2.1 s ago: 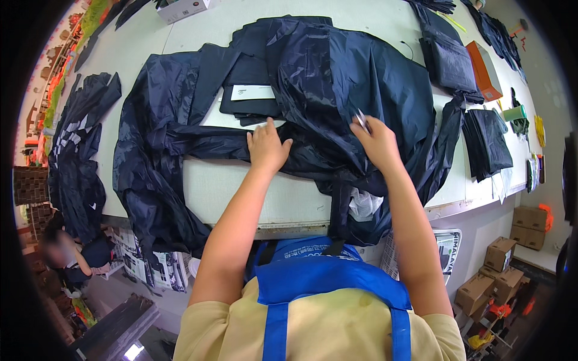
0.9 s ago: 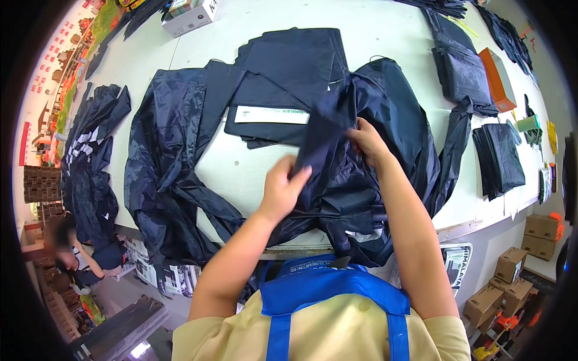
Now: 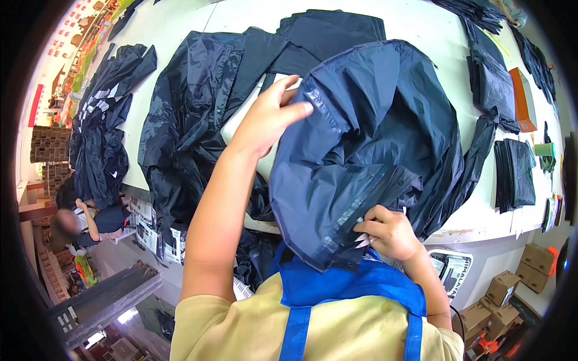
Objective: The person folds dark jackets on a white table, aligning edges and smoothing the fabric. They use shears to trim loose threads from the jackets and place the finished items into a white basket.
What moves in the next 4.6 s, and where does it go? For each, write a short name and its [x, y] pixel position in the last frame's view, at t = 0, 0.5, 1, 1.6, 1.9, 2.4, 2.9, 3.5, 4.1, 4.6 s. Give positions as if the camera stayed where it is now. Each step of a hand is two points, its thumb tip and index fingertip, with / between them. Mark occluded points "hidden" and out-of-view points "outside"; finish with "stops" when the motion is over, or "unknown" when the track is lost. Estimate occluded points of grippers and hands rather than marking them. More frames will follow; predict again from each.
dark navy jacket with taped seams: [366, 153] [363, 164] [346, 159] [395, 161] [407, 155] [418, 160] [406, 162] [395, 162] [386, 169] [360, 171]
small metal thread shears: [366, 239] [419, 158] [417, 106] [488, 172] [516, 189] [526, 206] [464, 202] [409, 189] [468, 157] [415, 181]
left hand: [303, 99]/[301, 81] [297, 162]/[315, 137] [218, 182]/[219, 170] [353, 141]/[378, 117] [330, 169]/[337, 158] [325, 200]/[334, 175] [388, 189]/[392, 184] [380, 195]/[384, 190] [327, 200]/[337, 174] [288, 207]/[296, 186]
right hand: [371, 237]/[360, 229] [400, 164]/[398, 142] [418, 115]/[422, 107] [470, 166]/[472, 156] [504, 178]/[506, 171] [519, 194]/[521, 184] [462, 200]/[482, 179] [404, 205]/[409, 178] [452, 149]/[461, 137] [409, 180]/[415, 162]

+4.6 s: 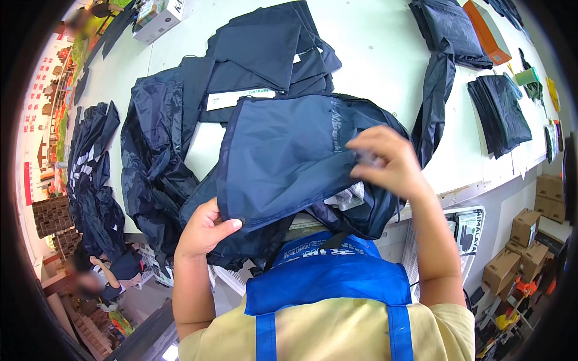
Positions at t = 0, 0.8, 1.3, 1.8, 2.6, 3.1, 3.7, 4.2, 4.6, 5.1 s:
dark navy jacket with taped seams: [303, 167] [308, 161] [321, 163] [324, 167] [324, 173] [323, 172] [320, 170] [318, 168] [302, 160] [290, 155]
small metal thread shears: [368, 159] [376, 180] [372, 196] [398, 197] [374, 198] [374, 198] [378, 196] [419, 164] [444, 142] [465, 121]
left hand: [238, 223]/[242, 202] [329, 202]/[335, 162] [345, 198]/[344, 195] [344, 204]/[349, 207] [351, 208]/[348, 202] [351, 208]/[344, 202] unknown
right hand: [361, 160]/[359, 139] [352, 179]/[358, 175] [355, 197]/[359, 187] [374, 195]/[380, 185] [379, 211]/[384, 190] [378, 209]/[383, 191] [381, 207]/[386, 188] [455, 83]/[456, 78] [445, 71]/[453, 60] [396, 56]/[389, 54]

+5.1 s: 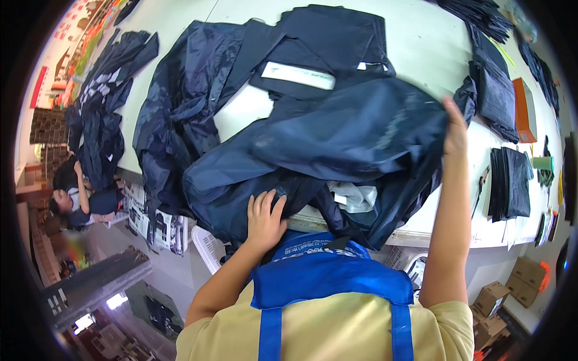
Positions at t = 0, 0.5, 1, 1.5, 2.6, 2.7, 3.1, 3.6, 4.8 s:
dark navy jacket with taped seams: [330, 149] [341, 128] [315, 137] [286, 137] [318, 148] [312, 149] [303, 138] [291, 142] [278, 154]
left hand: [285, 217]/[284, 197] [242, 202]/[249, 195] [311, 181]/[312, 159] [300, 187]/[314, 171] [261, 173]/[250, 162] [259, 170]/[252, 165] [259, 170]/[259, 169] [247, 167]/[244, 165] [249, 191]/[241, 192]
right hand: [449, 103]/[444, 98] [553, 139]/[551, 128] [338, 208]/[331, 182] [319, 188]/[286, 143] [509, 25]/[504, 15] [434, 24]/[429, 14] [272, 184]/[269, 179] [266, 191]/[261, 186] [273, 196]/[274, 179]

